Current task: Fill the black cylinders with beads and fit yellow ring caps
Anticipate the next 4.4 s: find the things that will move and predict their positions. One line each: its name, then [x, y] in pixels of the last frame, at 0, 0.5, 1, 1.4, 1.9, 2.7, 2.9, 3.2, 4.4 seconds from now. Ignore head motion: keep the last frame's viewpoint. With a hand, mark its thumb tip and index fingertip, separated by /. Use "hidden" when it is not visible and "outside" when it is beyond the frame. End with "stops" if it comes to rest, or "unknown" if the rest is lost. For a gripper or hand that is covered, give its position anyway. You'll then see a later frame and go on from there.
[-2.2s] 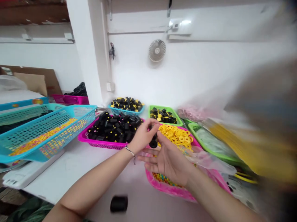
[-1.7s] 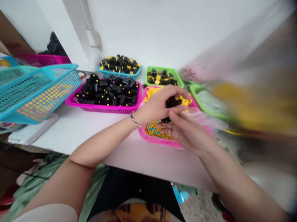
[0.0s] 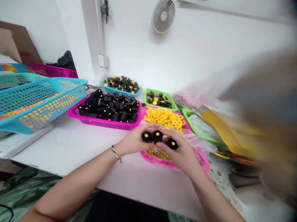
black cylinder: [157, 136] [156, 147] [153, 156] [156, 156] [154, 156] [152, 149] [152, 148] [148, 140] [168, 115]
black cylinder: [147, 136] [144, 142] [142, 148] [144, 150] [143, 150] [142, 144] [141, 143] [137, 135] [155, 112]
black cylinder: [172, 144] [171, 135] [152, 139] [154, 139] [154, 138] [151, 133] [150, 133] [148, 125] [163, 102]
black cylinder: hidden hidden hidden hidden hidden hidden outside [181, 143] [174, 104]
left hand: [158, 150]/[162, 129] [161, 162]/[167, 149] [155, 171]/[162, 161] [158, 172]/[162, 161] [157, 171]/[162, 160] [153, 162]/[159, 153] [153, 160]/[158, 151] [152, 153]/[157, 143] [176, 121]/[181, 113]
right hand: [158, 142]/[157, 132] [167, 141]/[173, 129] [171, 167]/[164, 152] outside outside [122, 217]/[124, 207] outside [179, 149]/[183, 139] [172, 117]/[172, 105]

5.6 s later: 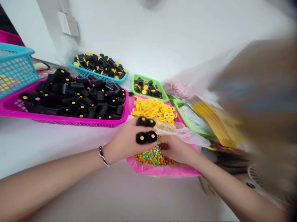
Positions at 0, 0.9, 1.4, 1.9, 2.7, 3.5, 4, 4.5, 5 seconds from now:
black cylinder: [152, 137] [154, 138] [154, 137] [167, 135] [162, 138] [163, 137] [163, 139] [163, 131] [161, 132]
black cylinder: [142, 138] [144, 137] [144, 136] [158, 135] [154, 136] [153, 135] [153, 137] [148, 128] [146, 127]
black cylinder: [142, 121] [144, 122] [144, 121] [156, 120] [153, 123] [152, 122] [153, 123] [149, 111] [148, 111]
black cylinder: [151, 123] [152, 125] [152, 125] [164, 123] [160, 128] [160, 126] [161, 127] [159, 115] [160, 115]
small pink scoop: [163, 146] [160, 133] [171, 135] [166, 149] [171, 134] [179, 145] [175, 146] stops
left hand: [156, 142]/[156, 132] [158, 146]/[156, 134] [158, 146]/[155, 134] [175, 144]/[168, 130] [170, 151]/[164, 137] [173, 149]/[163, 132] [172, 151]/[164, 135] [173, 144]/[167, 128] [172, 145]/[163, 131]
right hand: [163, 151]/[157, 152] [163, 138]/[156, 130] [172, 139]/[164, 136] [167, 153]/[165, 156] [173, 138]/[168, 133] [186, 137]/[172, 133] [164, 118]/[164, 119] [172, 127]/[163, 123] [171, 139]/[159, 124]

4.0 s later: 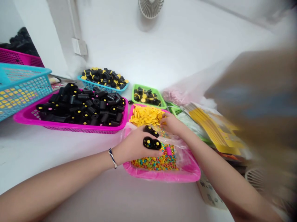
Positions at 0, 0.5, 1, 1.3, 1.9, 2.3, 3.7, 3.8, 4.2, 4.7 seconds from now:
black cylinder: [157, 145] [155, 137] [152, 137] [150, 137] [150, 135] [150, 131] [151, 141] [150, 142] [169, 108] hidden
black cylinder: [148, 142] [141, 133] [139, 132] [139, 133] [139, 131] [136, 129] [137, 137] [137, 139] [142, 140] [143, 144]
black cylinder: [148, 129] [142, 119] [141, 118] [142, 120] [141, 119] [139, 117] [141, 121] [142, 123] [145, 129] [146, 131]
black cylinder: [155, 133] [151, 122] [151, 123] [151, 124] [152, 122] [151, 119] [153, 124] [153, 126] [153, 133] [154, 135]
yellow ring cap: hidden [155, 136] [153, 136] [151, 136] [152, 134] [151, 129] [152, 139] [151, 140] [169, 103] hidden
left hand: [164, 156]/[159, 141] [162, 148]/[159, 134] [160, 149]/[155, 137] [158, 150]/[154, 139] [163, 149]/[154, 141] [159, 142]/[158, 133] [162, 155]/[158, 142] [162, 155]/[158, 142] [156, 148]/[156, 140] [153, 150]/[158, 144]
right hand: [161, 125]/[161, 126] [160, 132]/[154, 129] [160, 143]/[150, 130] [151, 145]/[147, 129] [154, 146]/[150, 128] [157, 143]/[172, 134] [151, 150]/[151, 136] [150, 152]/[150, 137] [165, 115]/[167, 102] [161, 119]/[161, 117]

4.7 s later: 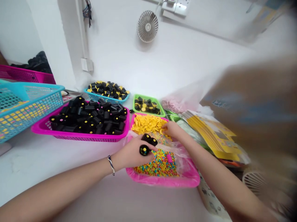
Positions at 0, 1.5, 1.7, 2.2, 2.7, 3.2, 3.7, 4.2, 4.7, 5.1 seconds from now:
black cylinder: [144, 150] [146, 155] [159, 160] [158, 158] [158, 160] [158, 159] [155, 148] [154, 153] [156, 157] [159, 148]
black cylinder: [147, 138] hidden [151, 140] [151, 140] [151, 141] [152, 139] [146, 131] [148, 135] [151, 138] [146, 132]
black cylinder: [154, 142] hidden [160, 142] [162, 141] [161, 139] [160, 136] [158, 134] [160, 137] [162, 141] [157, 133]
yellow ring cap: hidden [153, 164] [163, 154] [161, 154] [160, 154] [159, 156] [155, 142] [158, 147] [160, 153] [162, 143]
right hand: [161, 127]/[160, 125] [155, 166]/[146, 151] [164, 170]/[161, 151] [158, 165]/[155, 147] [155, 166]/[153, 149] [157, 162]/[156, 149] [162, 155]/[172, 135] [159, 157]/[160, 143] [160, 161]/[159, 146] [159, 158]/[160, 143]

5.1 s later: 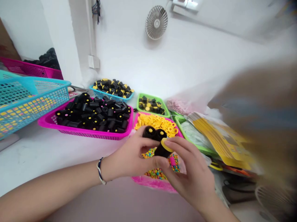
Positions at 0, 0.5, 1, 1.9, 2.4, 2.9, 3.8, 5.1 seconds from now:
black cylinder: [149, 133] [147, 132] [147, 131] [153, 147] [154, 161] [149, 155] [144, 144] [149, 153]
black cylinder: [161, 134] [160, 134] [159, 132] [162, 153] [162, 164] [159, 156] [153, 145] [158, 155]
small pink scoop: [173, 161] [173, 161] [173, 161] hidden hidden [172, 161] hidden [167, 152]
left hand: [170, 165]/[164, 156] [169, 160]/[165, 153] [166, 150]/[164, 150] [159, 166]/[155, 169] [162, 181]/[163, 141] [161, 167]/[163, 154] [157, 152]/[157, 141] [160, 166]/[161, 155]
right hand: [163, 160]/[164, 145] [163, 161]/[167, 147] [166, 156]/[170, 139] [154, 155]/[150, 138] [158, 172]/[150, 150] [171, 164]/[169, 164] [171, 159]/[164, 162] [168, 155]/[159, 149]

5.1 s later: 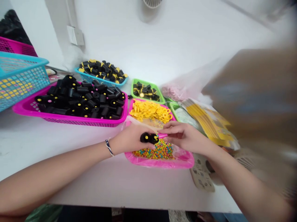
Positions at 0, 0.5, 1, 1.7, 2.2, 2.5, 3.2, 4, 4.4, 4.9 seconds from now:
black cylinder: [146, 138] [145, 133] [142, 129] [143, 130] [144, 129] [143, 127] [141, 125] [140, 124] [138, 122] [141, 126]
black cylinder: [155, 139] [153, 135] [152, 129] [151, 130] [150, 131] [150, 129] [151, 125] [153, 126] [152, 124] [154, 127]
small pink scoop: [162, 136] [169, 148] [157, 145] [157, 129] [152, 127] [150, 124] [163, 146] [163, 146] [163, 146] hidden
yellow ring cap: hidden hidden hidden hidden hidden hidden hidden [161, 120] [160, 121] [160, 126]
left hand: [156, 148]/[157, 139] [155, 144]/[153, 134] [154, 139]/[151, 128] [153, 138]/[152, 129] [154, 138]/[151, 128] [155, 136]/[150, 127] [156, 133]/[148, 124] [158, 137]/[150, 123] [159, 136]/[150, 122] [161, 139]/[155, 126]
right hand: [164, 138]/[155, 133] [171, 151]/[171, 156] [158, 148]/[152, 149] [160, 138]/[155, 131] [153, 130]/[145, 124] [153, 127]/[143, 123] [172, 125]/[168, 115] [164, 121]/[162, 121] [169, 122]/[164, 120] [163, 139]/[160, 130]

